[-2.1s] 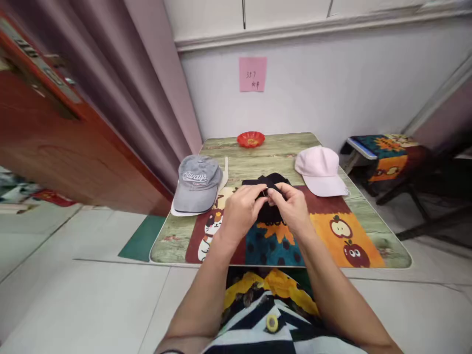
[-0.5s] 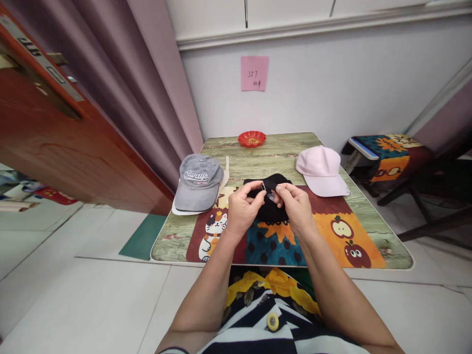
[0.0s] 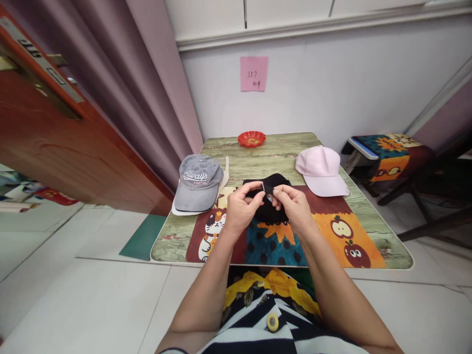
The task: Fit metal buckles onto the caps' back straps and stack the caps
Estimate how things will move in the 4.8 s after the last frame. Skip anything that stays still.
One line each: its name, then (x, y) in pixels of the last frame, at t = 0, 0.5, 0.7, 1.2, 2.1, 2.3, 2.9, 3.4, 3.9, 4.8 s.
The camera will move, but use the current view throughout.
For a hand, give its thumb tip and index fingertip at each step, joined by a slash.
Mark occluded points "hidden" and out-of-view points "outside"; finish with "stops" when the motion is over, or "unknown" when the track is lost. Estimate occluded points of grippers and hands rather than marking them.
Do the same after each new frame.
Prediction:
silver metal buckle: (263, 187) (264, 193) (265, 194) (269, 196) (267, 197) (272, 197) (262, 189) (267, 193) stops
left hand: (264, 193)/(263, 185) (263, 198)/(264, 188) (263, 200)/(266, 189) (268, 203)/(268, 194) (259, 191)/(253, 196) (256, 189)/(250, 193) (259, 191)/(249, 179) (259, 192)/(257, 194) (266, 195)/(263, 197) (271, 203)/(268, 192)
right hand: (273, 190)/(274, 201) (273, 193)/(274, 201) (273, 194)/(274, 202) (271, 196)/(270, 203) (267, 202)/(265, 194) (269, 201)/(266, 193) (270, 197)/(270, 194) (273, 193)/(268, 190) (274, 195)/(267, 187) (278, 190)/(277, 196)

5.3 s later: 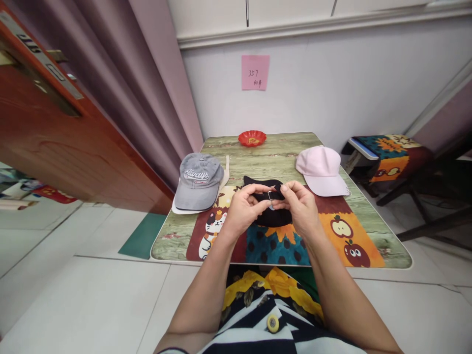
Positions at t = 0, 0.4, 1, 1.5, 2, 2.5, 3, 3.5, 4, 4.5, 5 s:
silver metal buckle: (269, 196) (268, 194) (271, 194) (271, 194) (272, 196) (273, 201) (274, 206) (273, 204) (272, 202) (267, 198) (267, 199)
left hand: (274, 202)/(272, 191) (273, 200)/(270, 190) (274, 200)/(272, 190) (273, 199)/(272, 191) (274, 201)/(273, 192) (274, 206)/(275, 196) (273, 210)/(276, 202) (272, 210)/(276, 202) (271, 208)/(274, 200) (270, 206)/(264, 194) (264, 197)/(259, 191)
right hand: (280, 186)/(283, 193) (278, 187)/(282, 193) (277, 187)/(281, 194) (279, 190)/(283, 195) (276, 194)/(280, 199) (275, 199)/(280, 204) (276, 205)/(283, 208) (275, 202)/(282, 207) (272, 197)/(278, 203) (269, 196)/(272, 200) (270, 195)/(274, 200)

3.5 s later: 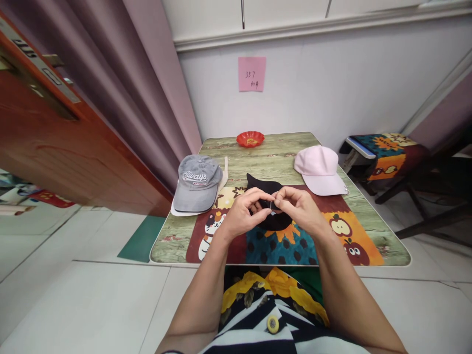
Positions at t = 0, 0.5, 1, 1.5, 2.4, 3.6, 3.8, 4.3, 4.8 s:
silver metal buckle: (271, 205) (270, 203) (266, 199) (265, 199) (262, 200) (268, 195) (265, 194) (266, 196) (269, 198)
left hand: (271, 211)/(274, 202) (269, 208)/(272, 201) (268, 206)/(262, 195) (262, 197)/(257, 191) (264, 199)/(260, 202) (244, 193)/(244, 193) (255, 194)/(256, 181) (267, 201)/(267, 188) (270, 202)/(273, 191)
right hand: (274, 202)/(280, 207) (270, 198)/(276, 203) (267, 196)/(270, 200) (268, 196)/(272, 200) (261, 208)/(261, 196) (265, 200)/(264, 193) (264, 199)/(261, 189) (273, 193)/(269, 196) (275, 197)/(272, 200)

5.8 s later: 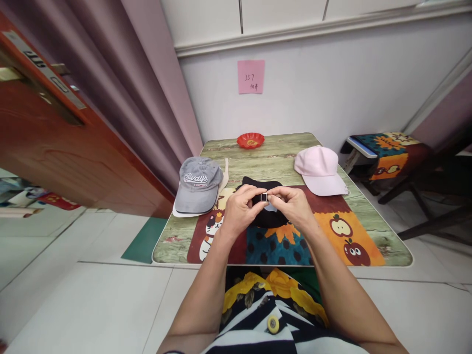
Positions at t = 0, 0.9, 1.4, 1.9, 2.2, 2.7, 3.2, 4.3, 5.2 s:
silver metal buckle: (264, 197) (262, 199) (250, 190) (254, 193) (256, 195) (253, 197) (255, 197) stops
left hand: (266, 202)/(267, 192) (266, 204)/(266, 196) (256, 194)/(253, 187) (257, 197)/(256, 188) (246, 194)/(249, 193) (246, 197)/(246, 196) (256, 197)/(251, 198) (259, 198)/(254, 202) (261, 201)/(256, 205)
right hand: (268, 197)/(265, 198) (269, 198)/(264, 200) (288, 180)/(277, 180) (276, 190)/(275, 197) (269, 199)/(271, 194) (267, 201)/(269, 197) (266, 202)/(269, 198) (266, 201)/(268, 198) (266, 204)/(265, 197)

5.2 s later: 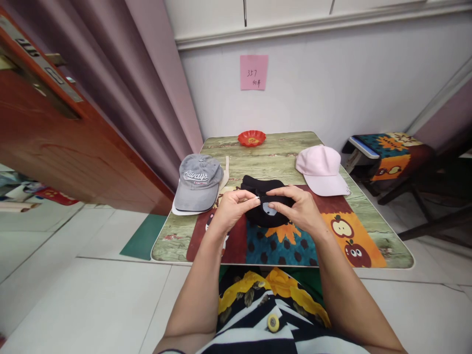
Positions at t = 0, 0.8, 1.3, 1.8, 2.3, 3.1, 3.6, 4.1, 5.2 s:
black baseball cap: (265, 202) (266, 200) (269, 200) (266, 201) (266, 201) (265, 190) (265, 160) (267, 155) (263, 156)
silver metal buckle: (257, 200) (260, 195) (261, 197) (261, 200) (258, 203) (252, 187) (254, 151) (261, 150) (261, 154)
right hand: (268, 204)/(267, 196) (272, 198)/(269, 195) (275, 199)/(274, 195) (274, 198)/(274, 203) (274, 200)/(274, 205) (284, 192)/(288, 188) (281, 155)/(284, 153) (280, 141)/(277, 141) (268, 150)/(268, 156)

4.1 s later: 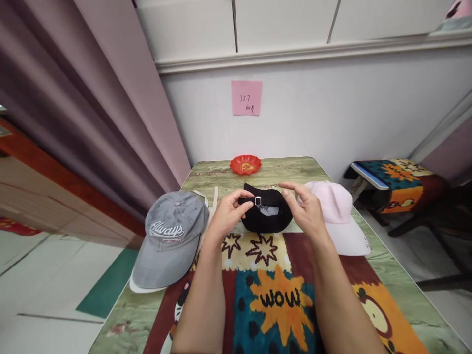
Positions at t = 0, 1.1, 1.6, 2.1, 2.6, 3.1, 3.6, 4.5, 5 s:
black baseball cap: (266, 208) (261, 209) (261, 207) (252, 210) (257, 214) (263, 217) (262, 215) (270, 205) (267, 212)
silver metal buckle: (258, 201) (259, 205) (251, 207) (229, 217) (239, 215) hidden hidden hidden hidden
left hand: (253, 204)/(253, 199) (255, 203)/(254, 203) (243, 196)/(245, 197) (222, 217)/(237, 208) (230, 212)/(242, 208) (231, 192)/(235, 186) (225, 192)/(243, 183) (225, 189)/(251, 184) (224, 188)/(248, 184)
right hand: (284, 192)/(278, 188) (267, 201)/(268, 207) (290, 195)/(283, 190) (289, 213)/(277, 185) (284, 205)/(281, 204) (289, 192)/(291, 191) (288, 191)/(281, 189) (294, 191)/(286, 189) (302, 185)/(291, 183)

